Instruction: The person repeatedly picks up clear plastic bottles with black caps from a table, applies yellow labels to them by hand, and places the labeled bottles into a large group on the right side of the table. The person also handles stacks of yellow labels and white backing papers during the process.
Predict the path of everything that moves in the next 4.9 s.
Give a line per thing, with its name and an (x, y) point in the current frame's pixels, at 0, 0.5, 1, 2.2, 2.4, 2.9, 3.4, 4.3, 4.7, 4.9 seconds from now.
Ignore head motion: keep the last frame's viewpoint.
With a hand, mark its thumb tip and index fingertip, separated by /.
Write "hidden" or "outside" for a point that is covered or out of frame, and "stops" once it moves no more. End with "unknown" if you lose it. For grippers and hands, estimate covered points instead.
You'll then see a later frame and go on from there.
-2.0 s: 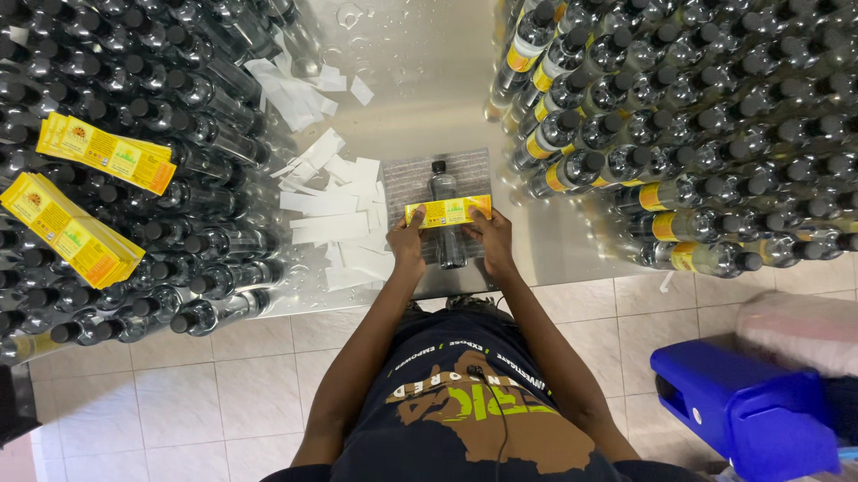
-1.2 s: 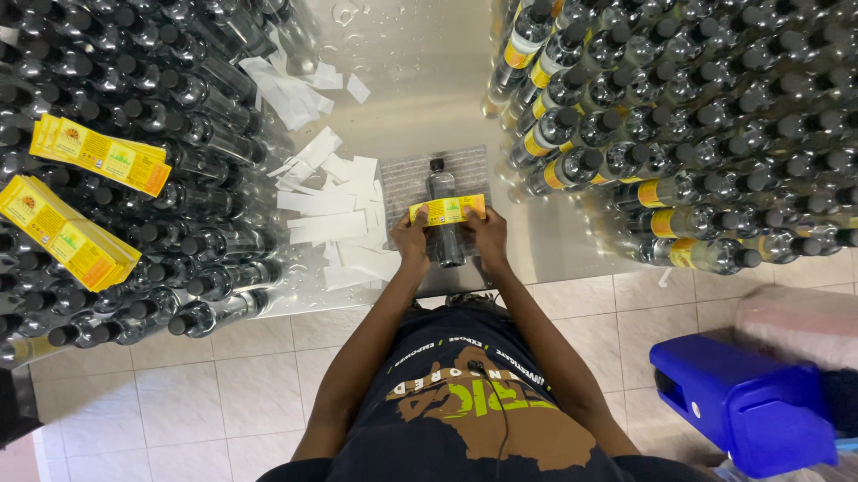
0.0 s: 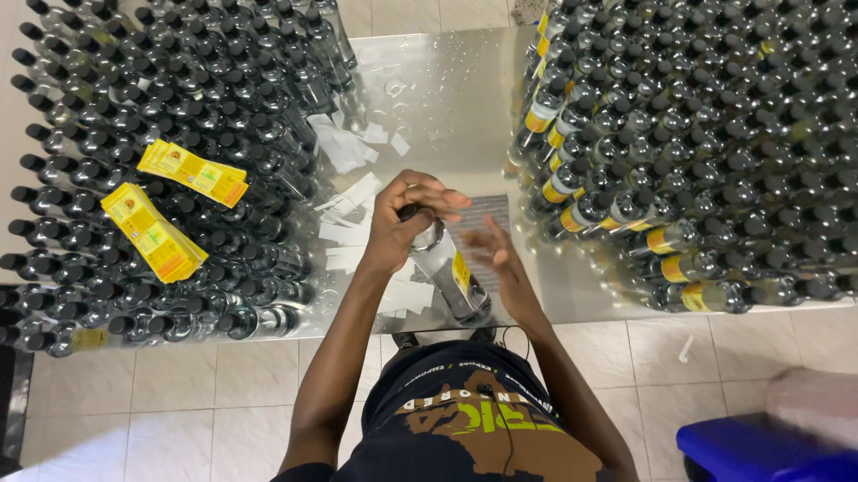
clear bottle with black cap: (445, 268) (467, 269) (466, 247) (451, 262) (447, 252) (470, 251) (593, 273) hidden hidden hidden
yellow label: (460, 272) hidden hidden (460, 263) (453, 262) (472, 264) (588, 281) hidden hidden hidden
left hand: (438, 214)/(440, 190) (462, 218)/(478, 197) (448, 208)/(461, 184) (421, 204)/(428, 191) (402, 198)/(423, 206) (419, 198)/(452, 204) (508, 274)/(519, 264) (244, 228)/(240, 215) (245, 203)/(236, 183) (241, 206)/(238, 191)
right hand: (504, 257)/(486, 216) (477, 247)/(508, 184) (453, 257)/(494, 195) (459, 307)/(448, 297) (447, 302)/(461, 275) (450, 298)/(484, 252) (554, 280)/(585, 271) (549, 259)/(590, 257) (372, 236)/(369, 224) (291, 195)/(295, 160)

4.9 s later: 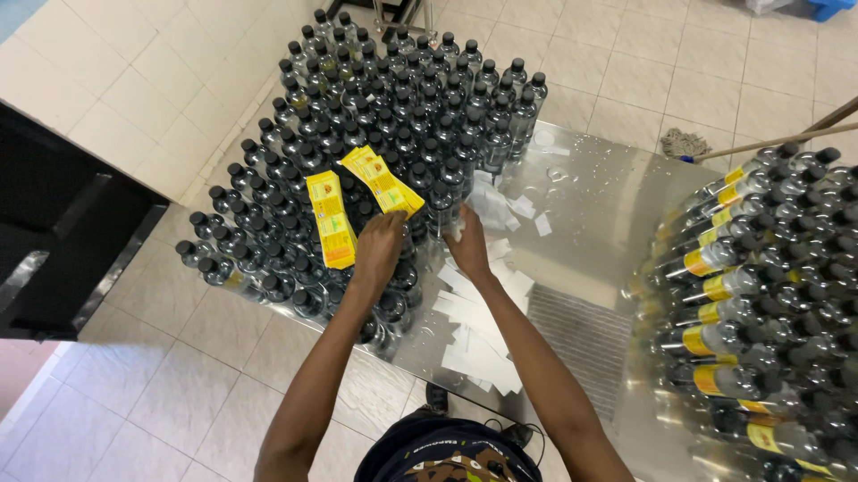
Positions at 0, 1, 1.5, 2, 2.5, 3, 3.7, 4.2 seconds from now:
clear bottle with black cap: (452, 214) (578, 359) stops
yellow label: (383, 183) (526, 275) (588, 301) (598, 329) (606, 352) (575, 318) (595, 350) (601, 350)
white backing paper strip: hidden hidden hidden hidden (602, 335) (607, 354) hidden hidden
left hand: (402, 226)/(406, 213) (494, 263)/(490, 246) (554, 302)/(553, 288) (586, 323)/(582, 311) (602, 340)/(598, 324) (552, 306)/(555, 286) (591, 335)/(589, 309) (605, 371)/(609, 338)
right hand: (444, 233)/(461, 207) (562, 342)/(594, 347) (616, 326)/(634, 312) (592, 340)/(605, 317) (615, 342)/(608, 326) (624, 374)/(610, 375) (615, 351)/(613, 341) (610, 353)/(609, 343)

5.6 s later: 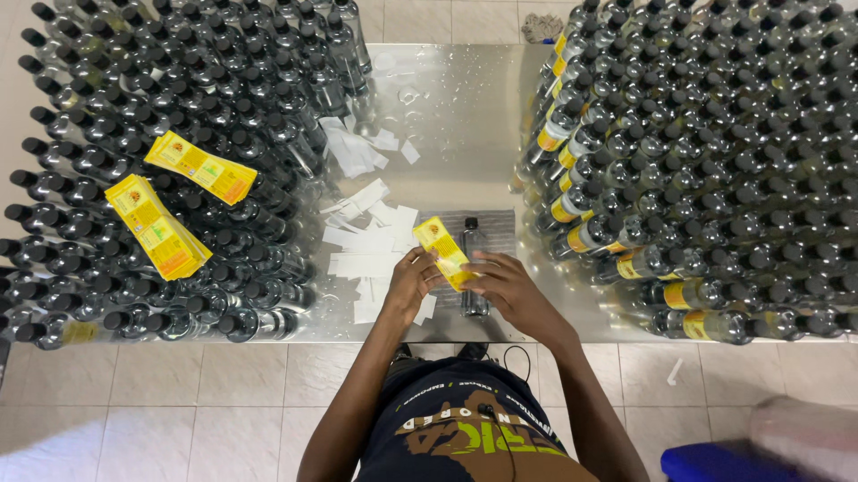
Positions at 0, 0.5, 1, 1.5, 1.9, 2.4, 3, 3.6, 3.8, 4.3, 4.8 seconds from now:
clear bottle with black cap: (473, 266) (473, 266) (473, 266) (473, 266) (473, 266) (473, 266) (474, 266) (449, 292) (458, 296) (465, 288) (468, 281)
yellow label: (444, 253) (468, 264) (476, 271) (475, 266) (476, 266) (475, 267) (474, 264) (449, 291) (467, 297) (469, 306) (470, 288)
left hand: (436, 253)/(435, 251) (451, 269)/(447, 266) (461, 268)/(451, 270) (464, 263)/(460, 273) (462, 264)/(458, 275) (460, 265)/(456, 272) (459, 266)/(450, 268) (432, 229)/(429, 199) (453, 240)/(453, 205) (461, 236)/(466, 216) (456, 244)/(462, 212)
right hand: (476, 289)/(458, 283) (510, 303)/(510, 281) (495, 269)/(497, 270) (495, 260)/(496, 262) (495, 261)/(496, 263) (492, 262)/(494, 265) (469, 293)/(523, 275) (475, 314)/(472, 261) (496, 264)/(502, 224) (455, 268)/(497, 208) (457, 284)/(505, 227)

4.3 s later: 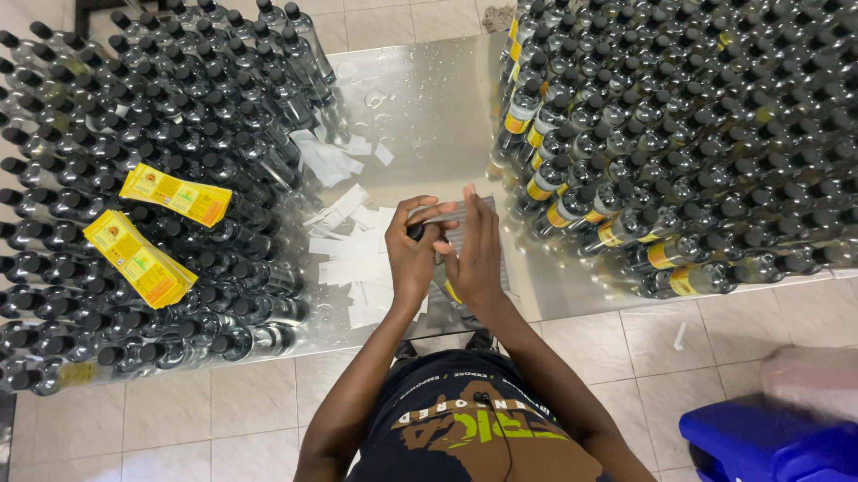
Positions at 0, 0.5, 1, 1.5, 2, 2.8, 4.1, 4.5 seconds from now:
clear bottle with black cap: (444, 270) (446, 263) (450, 263) (464, 262) (436, 246) (507, 243) hidden hidden
yellow label: (452, 289) (450, 271) (456, 267) (448, 255) (442, 246) hidden hidden hidden
left hand: (435, 222)/(438, 202) (430, 230)/(431, 198) (425, 217)/(418, 187) (393, 193)/(411, 191) (408, 195)/(431, 201) (529, 255)/(501, 209) (288, 275)/(294, 266) (242, 219)/(197, 184)
right hand: (433, 253)/(466, 190) (437, 269)/(477, 208) (457, 301)/(482, 241) (505, 297)/(456, 311) (441, 300)/(453, 280) (519, 274)/(535, 245) (490, 249)/(479, 223) (323, 269)/(318, 258)

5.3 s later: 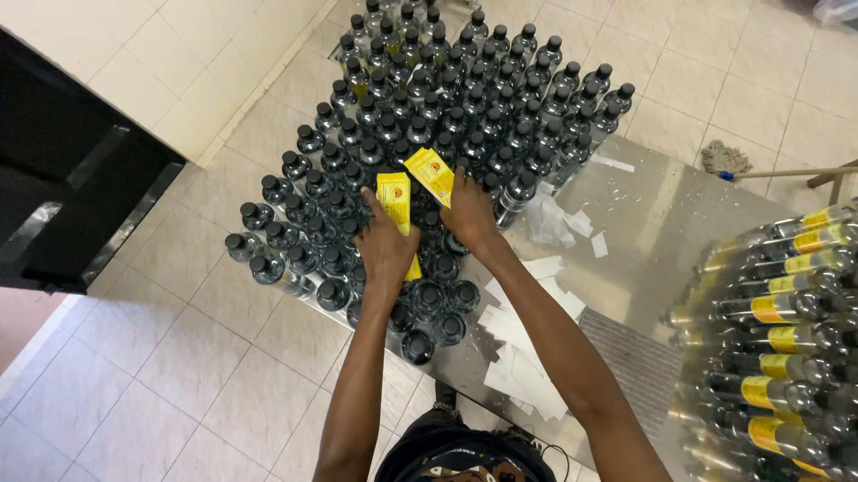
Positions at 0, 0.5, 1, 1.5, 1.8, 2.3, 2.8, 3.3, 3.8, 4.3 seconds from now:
clear bottle with black cap: hidden hidden hidden hidden hidden (473, 351) (510, 358) (623, 382) (679, 405) (679, 405)
yellow label: hidden hidden hidden (412, 121) (407, 117) (387, 246) (458, 298) (591, 362) (645, 395) (693, 395)
thin stack of yellow labels: (434, 178) (423, 103) (404, 104) (413, 116) stops
thick stack of yellow labels: (397, 218) (342, 144) (353, 142) (346, 149) stops
left hand: (413, 228)/(365, 189) (356, 158)/(321, 127) (372, 159)/(328, 129) (393, 164)/(373, 134) (395, 159)/(375, 139) (387, 249)/(376, 234) (456, 303)/(452, 286) (583, 356)/(582, 343) (638, 382)/(636, 372) (644, 374)/(647, 365)
right hand: (446, 208)/(461, 171) (426, 136)/(444, 107) (406, 133)/(425, 106) (423, 120)/(428, 112) (420, 118)/(423, 114) (467, 358)/(473, 328) (490, 366)/(516, 353) (617, 370)/(632, 376) (670, 377)/(675, 361) (677, 405)/(700, 396)

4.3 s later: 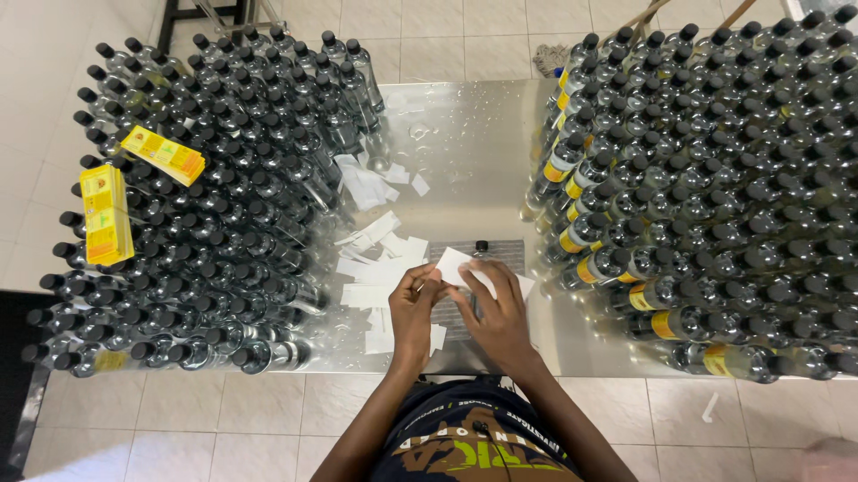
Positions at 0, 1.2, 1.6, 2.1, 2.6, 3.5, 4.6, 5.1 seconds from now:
yellow label: (469, 272) (456, 303) (459, 296) (442, 305) (444, 303) (439, 288) (445, 310) (437, 312)
white backing paper strip: hidden (451, 289) (476, 281) hidden hidden hidden hidden hidden
left hand: (435, 276)/(439, 267) (451, 288)/(455, 279) (423, 286)/(428, 273) (432, 286)/(424, 262) (442, 292)/(440, 281) (387, 287)/(399, 285) (436, 302)/(434, 290) (415, 297)/(415, 292)
right hand: (451, 287)/(460, 270) (456, 293)/(459, 275) (493, 283)/(491, 275) (474, 294)/(470, 278) (464, 293)/(460, 284) (481, 289)/(476, 287) (442, 320)/(448, 291) outside

